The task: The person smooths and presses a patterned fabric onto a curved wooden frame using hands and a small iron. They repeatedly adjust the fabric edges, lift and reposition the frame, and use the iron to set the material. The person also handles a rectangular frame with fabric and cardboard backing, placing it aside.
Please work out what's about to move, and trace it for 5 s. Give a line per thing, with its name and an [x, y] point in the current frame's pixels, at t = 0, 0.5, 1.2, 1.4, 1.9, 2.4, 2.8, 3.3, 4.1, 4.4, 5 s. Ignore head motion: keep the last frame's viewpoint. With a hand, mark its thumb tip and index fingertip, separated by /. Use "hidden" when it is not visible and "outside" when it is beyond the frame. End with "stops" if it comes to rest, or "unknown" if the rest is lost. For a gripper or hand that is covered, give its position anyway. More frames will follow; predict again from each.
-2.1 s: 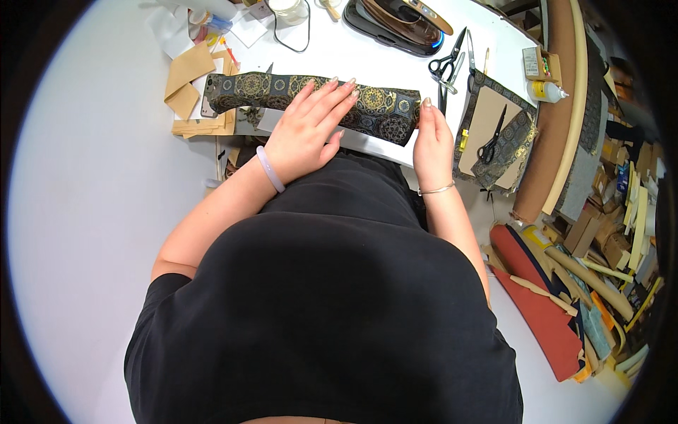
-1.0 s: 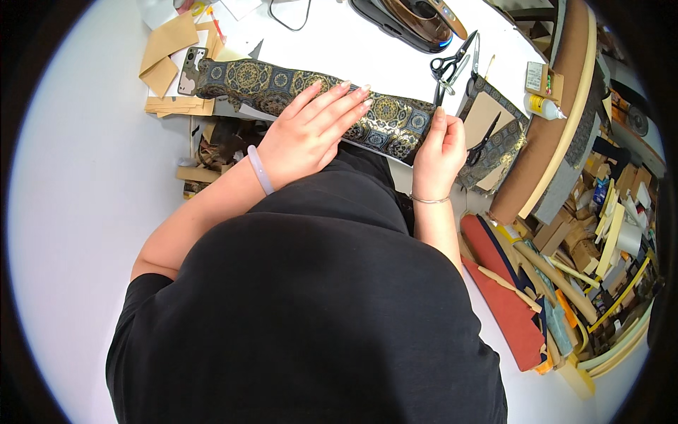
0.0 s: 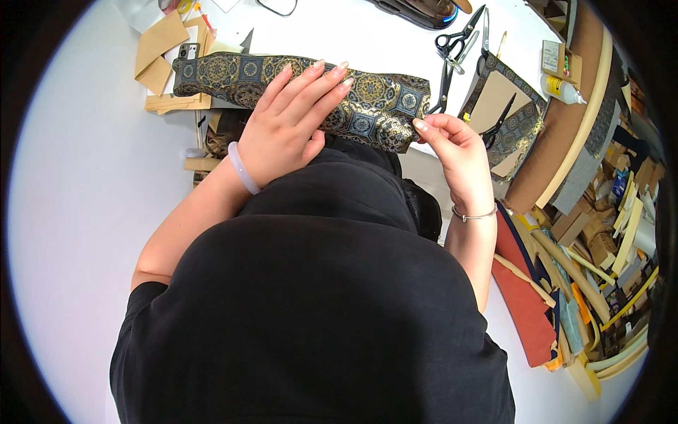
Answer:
black and gold patterned fabric strip: [307, 89] [306, 89] [308, 87] [307, 81] [306, 82] [304, 81] [306, 81] [306, 81] [308, 80] [305, 78] [313, 70]
right hand: [416, 127]/[415, 122] [418, 127]/[416, 128] [434, 111]/[426, 115] [455, 102]/[444, 105] [431, 85]/[431, 96] [430, 83]/[431, 95] [430, 83]/[431, 94] [428, 83]/[430, 92] [378, 94]/[449, 66] [440, 96]/[497, 90] [400, 110]/[419, 84]

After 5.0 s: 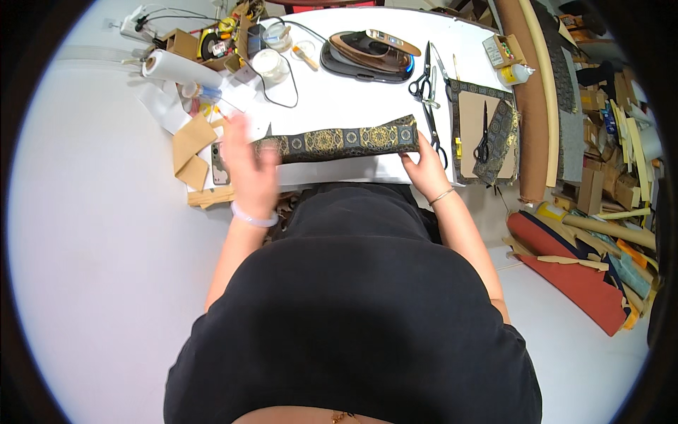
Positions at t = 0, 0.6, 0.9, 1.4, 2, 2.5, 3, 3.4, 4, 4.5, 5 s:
black and gold patterned fabric strip: [331, 143] [327, 133] [335, 111] [338, 122] [337, 137] [338, 144] [342, 147] [348, 151] [349, 146] stops
left hand: [269, 151]/[248, 124] [232, 147]/[253, 133] [219, 126]/[243, 107] [218, 135]/[242, 115] [234, 151]/[256, 137] [347, 161]/[356, 138] [378, 138]/[375, 109] [394, 149]/[406, 130] [398, 142]/[406, 133] stops
right hand: [403, 153]/[408, 127] [407, 145]/[407, 125] [428, 133]/[430, 114] [429, 135]/[432, 114] [415, 153]/[416, 134] [412, 152]/[414, 134] [410, 153]/[410, 134] [406, 171]/[414, 152] [406, 161]/[402, 151] [403, 158]/[400, 149] [401, 156]/[398, 147]

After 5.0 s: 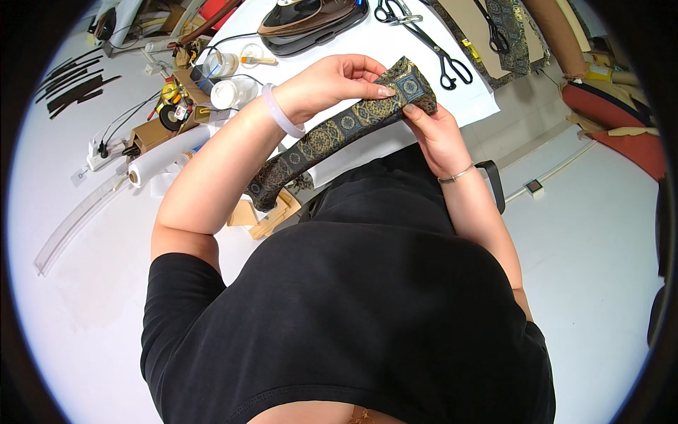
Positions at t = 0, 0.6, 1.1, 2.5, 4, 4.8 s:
black and gold patterned fabric strip: [341, 129] [343, 131] [340, 130] [365, 117] stops
left hand: [387, 94]/[392, 79] [389, 77]/[392, 83] [388, 77]/[391, 83] [411, 64]/[406, 70] [416, 67]/[405, 64] [413, 61]/[405, 57]
right hand: [405, 105]/[398, 96] [405, 108]/[400, 99] [404, 106]/[400, 98] [405, 106]/[399, 100] [419, 100]/[416, 94] [423, 95]/[417, 90]

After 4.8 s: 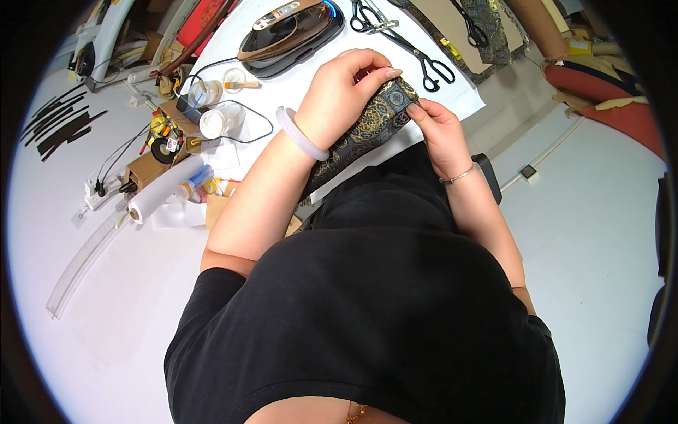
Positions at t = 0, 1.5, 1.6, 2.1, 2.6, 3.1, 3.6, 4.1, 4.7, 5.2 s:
black and gold patterned fabric strip: [355, 141] [361, 105] [358, 104] [340, 136] [347, 172] [353, 175] [346, 168] [360, 166] [364, 158] [365, 156]
curved frame with brown cardboard panel: hidden [362, 146] [362, 146] [414, 92] hidden hidden hidden [319, 187] stops
left hand: [395, 77]/[387, 73] [383, 69]/[388, 59] [379, 58]/[383, 50] [373, 82]/[381, 69] [383, 90]/[386, 82] [387, 84]/[390, 75] [387, 84]/[388, 77] [390, 93]/[391, 85] [389, 91]/[391, 75] [384, 92]/[385, 95]
right hand: [408, 107]/[401, 103] [415, 104]/[428, 89] [418, 96]/[452, 78] [410, 106]/[408, 91] [386, 96]/[374, 89] [401, 108]/[396, 89] [404, 105]/[399, 93] [432, 101]/[418, 93] [425, 117]/[421, 110] [429, 112]/[422, 105]

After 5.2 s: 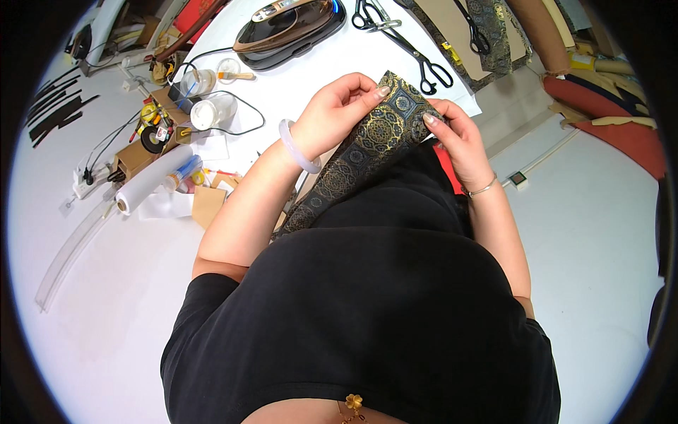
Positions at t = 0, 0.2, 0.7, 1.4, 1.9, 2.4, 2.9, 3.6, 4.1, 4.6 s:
black and gold patterned fabric strip: [357, 159] [359, 158] [356, 164] [386, 139] [387, 157] [392, 167] [391, 167] [393, 156] [392, 160] [389, 165]
left hand: [381, 96]/[382, 98] [381, 96]/[379, 102] [389, 130]/[376, 99] [388, 131]/[348, 90] [380, 123]/[333, 83] [386, 122]/[334, 81] [382, 119]/[332, 78] [391, 124]/[344, 80] stops
right hand: [425, 118]/[419, 110] [429, 118]/[425, 116] [435, 98]/[440, 97] [406, 94]/[422, 97] [405, 89]/[421, 93] [404, 84]/[421, 91] [405, 85]/[423, 92] [384, 75]/[401, 80] [427, 52]/[425, 54] [423, 105]/[434, 104]

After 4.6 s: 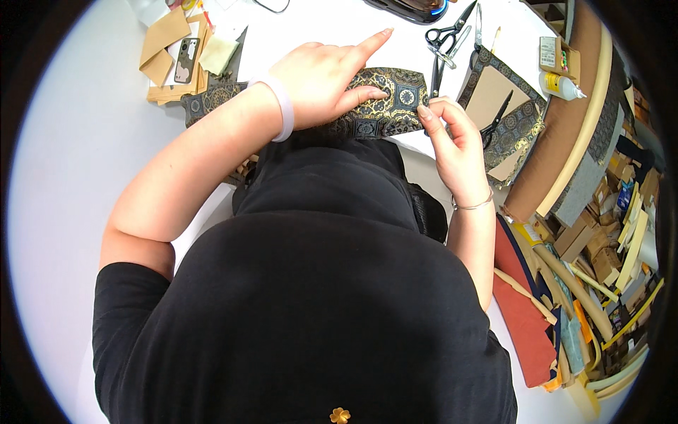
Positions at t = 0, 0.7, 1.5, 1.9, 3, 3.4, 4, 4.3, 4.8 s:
black and gold patterned fabric strip: [339, 122] [337, 121] [344, 98] [318, 122] [301, 92] [304, 96] [299, 101] [300, 103] [309, 102]
left hand: [378, 94]/[387, 32] [372, 93]/[387, 35] [368, 79]/[383, 49] [369, 75]/[379, 58] [316, 116]/[332, 78] [305, 125]/[308, 83] [310, 125]/[308, 82] [313, 131]/[308, 81] [314, 132]/[308, 83]
right hand: [417, 112]/[422, 122] [421, 119]/[426, 128] [437, 103]/[422, 108] [412, 93]/[420, 104] [420, 86]/[424, 98] [427, 86]/[433, 103] [385, 91]/[401, 110] [399, 80]/[413, 104] [425, 84]/[432, 112]

